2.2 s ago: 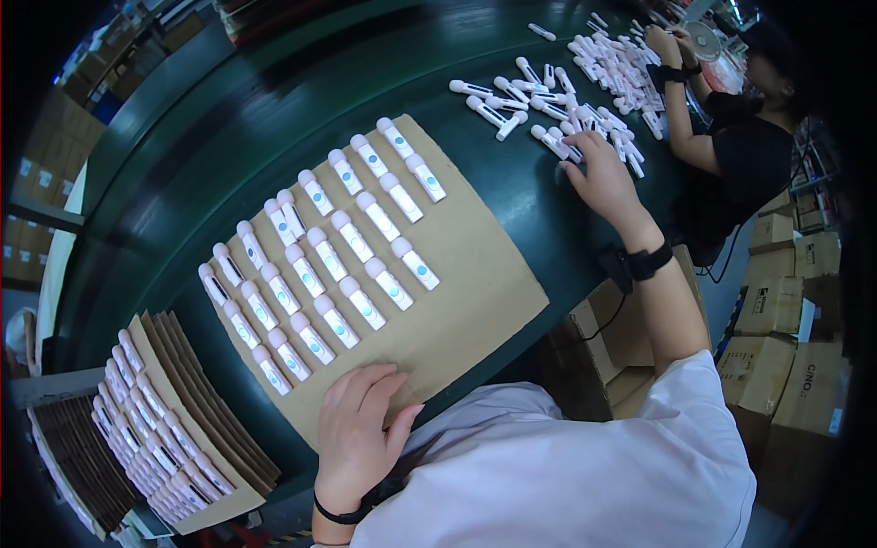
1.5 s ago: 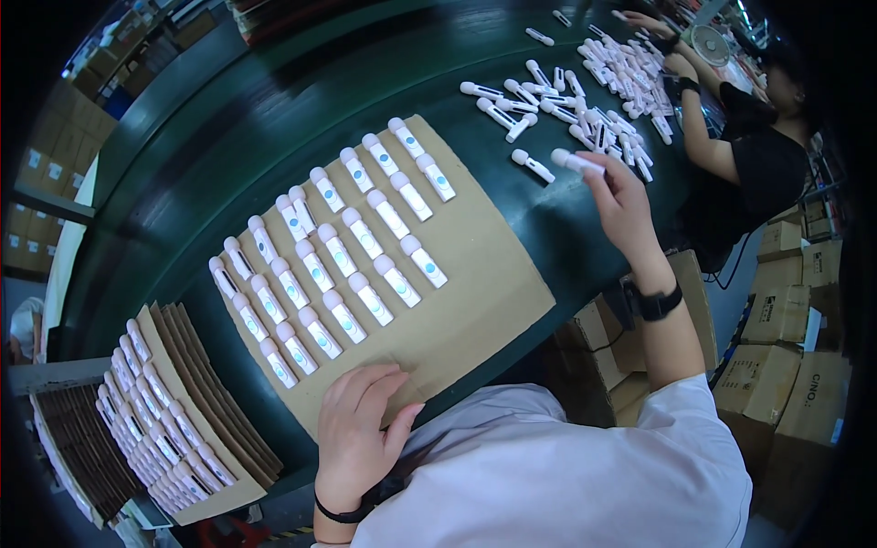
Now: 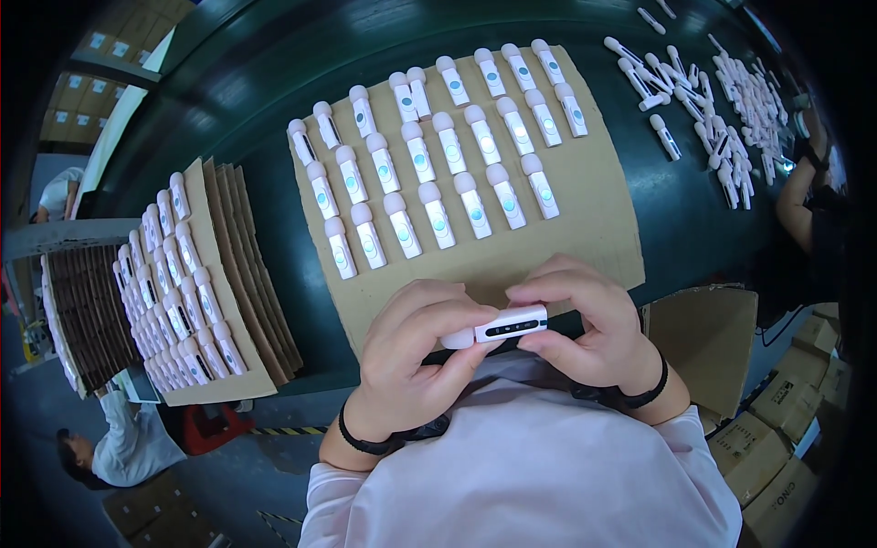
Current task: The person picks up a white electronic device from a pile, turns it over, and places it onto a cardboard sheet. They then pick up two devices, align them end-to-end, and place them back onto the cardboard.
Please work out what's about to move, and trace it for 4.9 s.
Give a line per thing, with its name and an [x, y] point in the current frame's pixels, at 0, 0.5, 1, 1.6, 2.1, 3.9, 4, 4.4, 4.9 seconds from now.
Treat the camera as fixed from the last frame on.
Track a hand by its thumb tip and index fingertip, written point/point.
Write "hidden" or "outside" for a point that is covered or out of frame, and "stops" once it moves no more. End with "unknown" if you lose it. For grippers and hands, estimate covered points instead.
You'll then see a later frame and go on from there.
white wand device: [496, 327] [512, 329] [566, 231] [575, 173] stops
white wand device: [665, 137] [665, 137] [665, 137] [665, 137] [665, 137] [509, 315] [508, 315] [519, 320] [595, 206]
left hand: [489, 341]/[481, 312] [494, 330]/[494, 304] [495, 330]/[493, 295] [496, 329]/[494, 291] [496, 326]/[494, 289] [489, 329]/[492, 296] [488, 329]/[491, 295] [498, 328]/[500, 294] [462, 318]/[455, 291]
right hand: [522, 334]/[516, 298] [520, 331]/[516, 311] [570, 249]/[572, 225] [589, 215]/[588, 206] [662, 161]/[665, 143] unknown

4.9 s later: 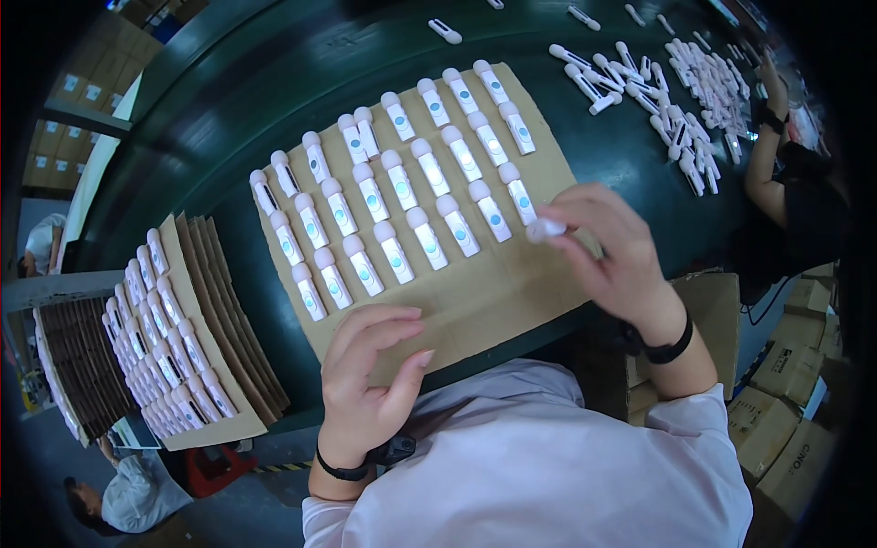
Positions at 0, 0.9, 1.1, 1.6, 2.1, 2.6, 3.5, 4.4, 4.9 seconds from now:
white wand device: [545, 229] [545, 190] stops
white wand device: [444, 30] [444, 30] [444, 30] [444, 30] [391, 85] [332, 163] [352, 400] [361, 392] [368, 391]
white wand device: [495, 3] [495, 3] [495, 3] [432, 2] [421, 1] [482, 58] [384, 398] [395, 375] [408, 373]
left hand: [425, 354]/[415, 330] [381, 390]/[373, 369] [332, 300]/[331, 280] [336, 56]/[335, 56] [363, 71]/[351, 63] [331, 188]/[331, 163] [364, 406]/[346, 384] [375, 403]/[357, 378] [378, 400]/[363, 378]
right hand: [554, 247]/[547, 222] [576, 197]/[566, 177] [576, 113]/[560, 87] [449, 14]/[437, 4] [432, 9]/[429, 1] [502, 89]/[479, 74] [445, 372]/[427, 351] [445, 371]/[429, 347] [446, 371]/[436, 346]

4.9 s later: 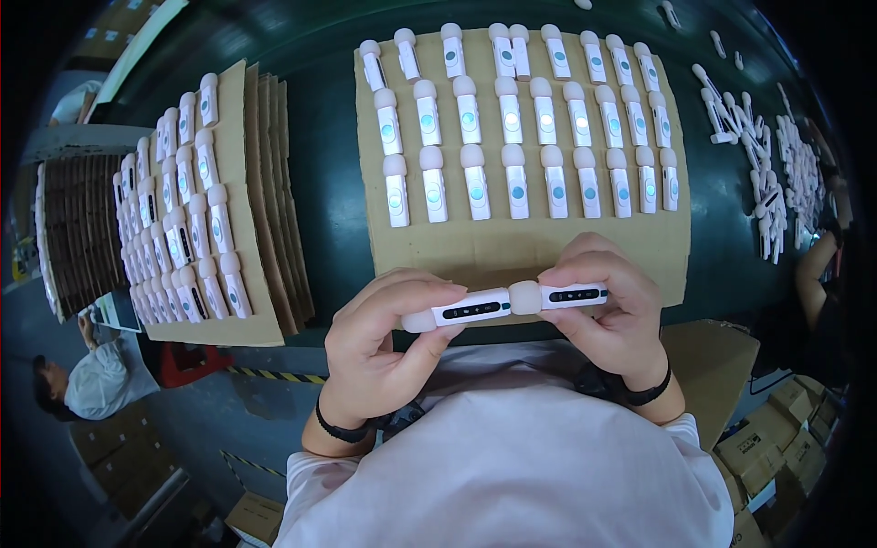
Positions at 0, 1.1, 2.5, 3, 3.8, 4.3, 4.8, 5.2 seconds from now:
white wand device: [459, 310] [464, 322] [407, 255] stops
white wand device: [559, 296] [489, 326] [445, 252] stops
white wand device: [582, 3] [582, 3] [582, 3] [582, 3] [582, 3] outside outside outside
pair of white wand devices: [728, 52] [728, 52] [728, 52] [728, 52] outside [672, 53] [730, 184] [738, 187]
left hand: [450, 325]/[450, 293] [455, 321]/[455, 293] [416, 299]/[416, 286] [383, 329]/[382, 296] [366, 5]/[361, 7] [385, 4]/[372, 5] outside outside
right hand: [540, 313]/[547, 282] [488, 324]/[480, 304] [465, 306]/[444, 287] [652, 219]/[650, 176] [619, 4]/outside [670, 52]/[664, 48] [726, 202]/[723, 192] [735, 190]/[735, 154]

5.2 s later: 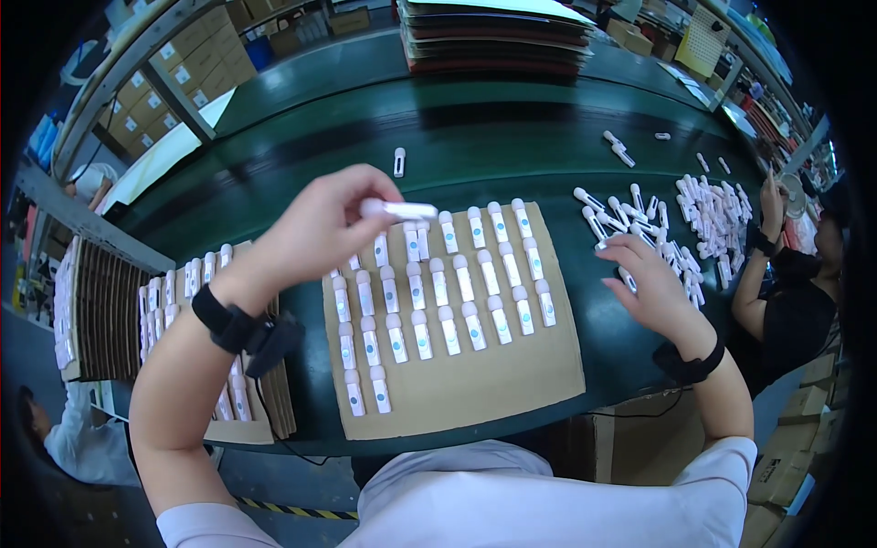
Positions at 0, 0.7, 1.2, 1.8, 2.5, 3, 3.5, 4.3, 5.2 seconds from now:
white wand device: [399, 210] [570, 293] [589, 332] [531, 390] [455, 426] [454, 413] [455, 413] [445, 407] [434, 413]
white wand device: [399, 162] [362, 175] [349, 181] [351, 261] [377, 437] [385, 424] [388, 425] [403, 420] [416, 417]
left hand: [383, 219]/[386, 205] [400, 150]/[390, 159] [365, 179]/[340, 184] [359, 282]/[356, 245] [385, 451]/[377, 429] [390, 438]/[383, 417] [394, 438]/[383, 419] [401, 429]/[400, 405] [420, 423]/[414, 400]
right hand: [615, 283]/[605, 254] [569, 311]/[558, 285] [590, 340]/[587, 327] [537, 400]/[527, 382] [462, 439]/[459, 417] [456, 427]/[452, 405] [455, 423]/[448, 404] [455, 421]/[438, 392] [434, 421]/[426, 400]

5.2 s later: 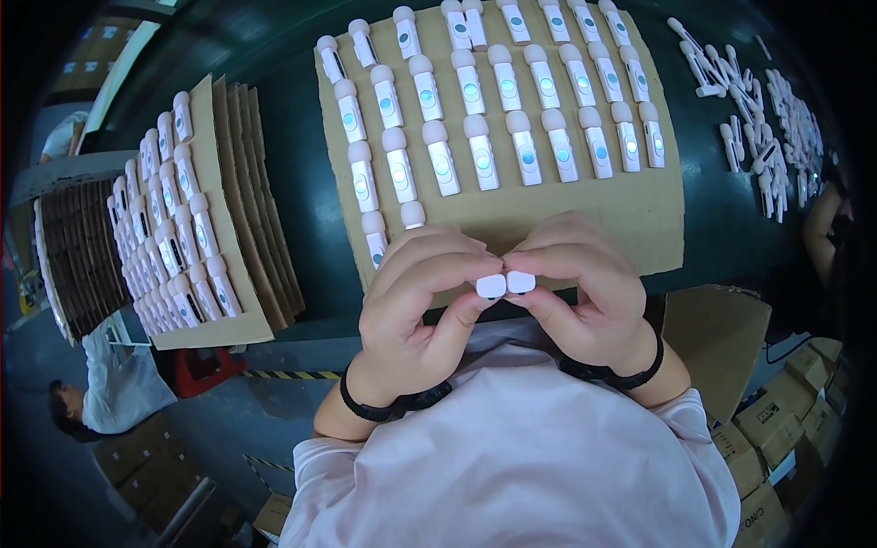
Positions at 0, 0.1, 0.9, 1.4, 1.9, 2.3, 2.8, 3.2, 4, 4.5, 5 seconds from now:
white wand device: [521, 281] [519, 285] [505, 248] [500, 224] stops
white wand device: [491, 285] [489, 288] [457, 240] [457, 227] stops
white wand device: outside outside outside outside outside outside outside [388, 159] [477, 290] [484, 283] [474, 287]
white wand device: outside outside outside outside outside outside outside [458, 197] [594, 268] [578, 273] [574, 277]
left hand: [491, 291]/[487, 255] [493, 292]/[490, 261] [462, 284]/[464, 281] [460, 278]/[467, 263] [394, 261]/[383, 237] [376, 248]/[357, 224] [379, 257]/[363, 235] [360, 291]/[341, 261] [465, 310]/[466, 274] [464, 306]/[455, 265] [462, 304]/[455, 270]
right hand: [514, 290]/[509, 258] [512, 291]/[508, 265] [526, 287]/[518, 274] [522, 276]/[505, 258] [566, 119]/[536, 70] outside outside [489, 206]/[453, 185] [596, 285]/[580, 254] [565, 295]/[569, 258] [558, 294]/[565, 262]

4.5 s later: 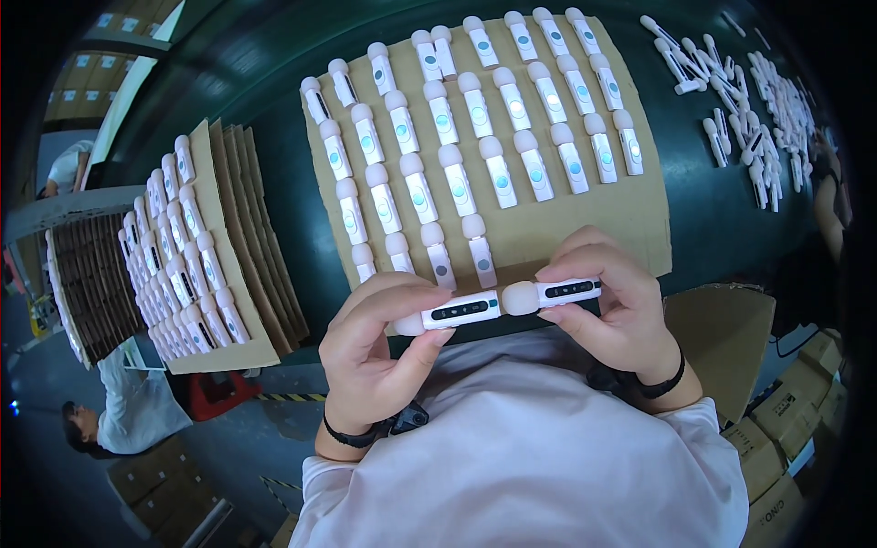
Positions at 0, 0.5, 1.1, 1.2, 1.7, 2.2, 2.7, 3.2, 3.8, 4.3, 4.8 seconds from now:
white wand device: [449, 314] [444, 317] [433, 316] [441, 313] [494, 303] [526, 279] [528, 242] [515, 239] [519, 233] stops
white wand device: [552, 293] [544, 298] [534, 300] [538, 296] [524, 297] [574, 266] [561, 250] [557, 235] [560, 225] stops
white wand device: outside outside outside outside outside outside outside outside outside [300, 14] outside
white wand device: [733, 23] [733, 23] [733, 23] [733, 23] [733, 23] [733, 23] [733, 23] [733, 23] outside outside [670, 6]
left hand: [446, 330]/[434, 294] [445, 329]/[435, 299] [444, 329]/[434, 298] [446, 321]/[444, 294] [478, 307]/[481, 285] [513, 300]/[523, 273] [530, 305]/[538, 289] [524, 302]/[531, 284] outside [283, 27]/[284, 11] outside
right hand: [544, 313]/[543, 280] [536, 313]/[538, 284] [532, 315]/[532, 291] [542, 304]/[544, 279] [524, 302]/[514, 278] [572, 282]/[576, 257] [576, 298]/[568, 281] [586, 281]/[575, 259] outside [663, 1]/outside [687, 24]/[685, 16]

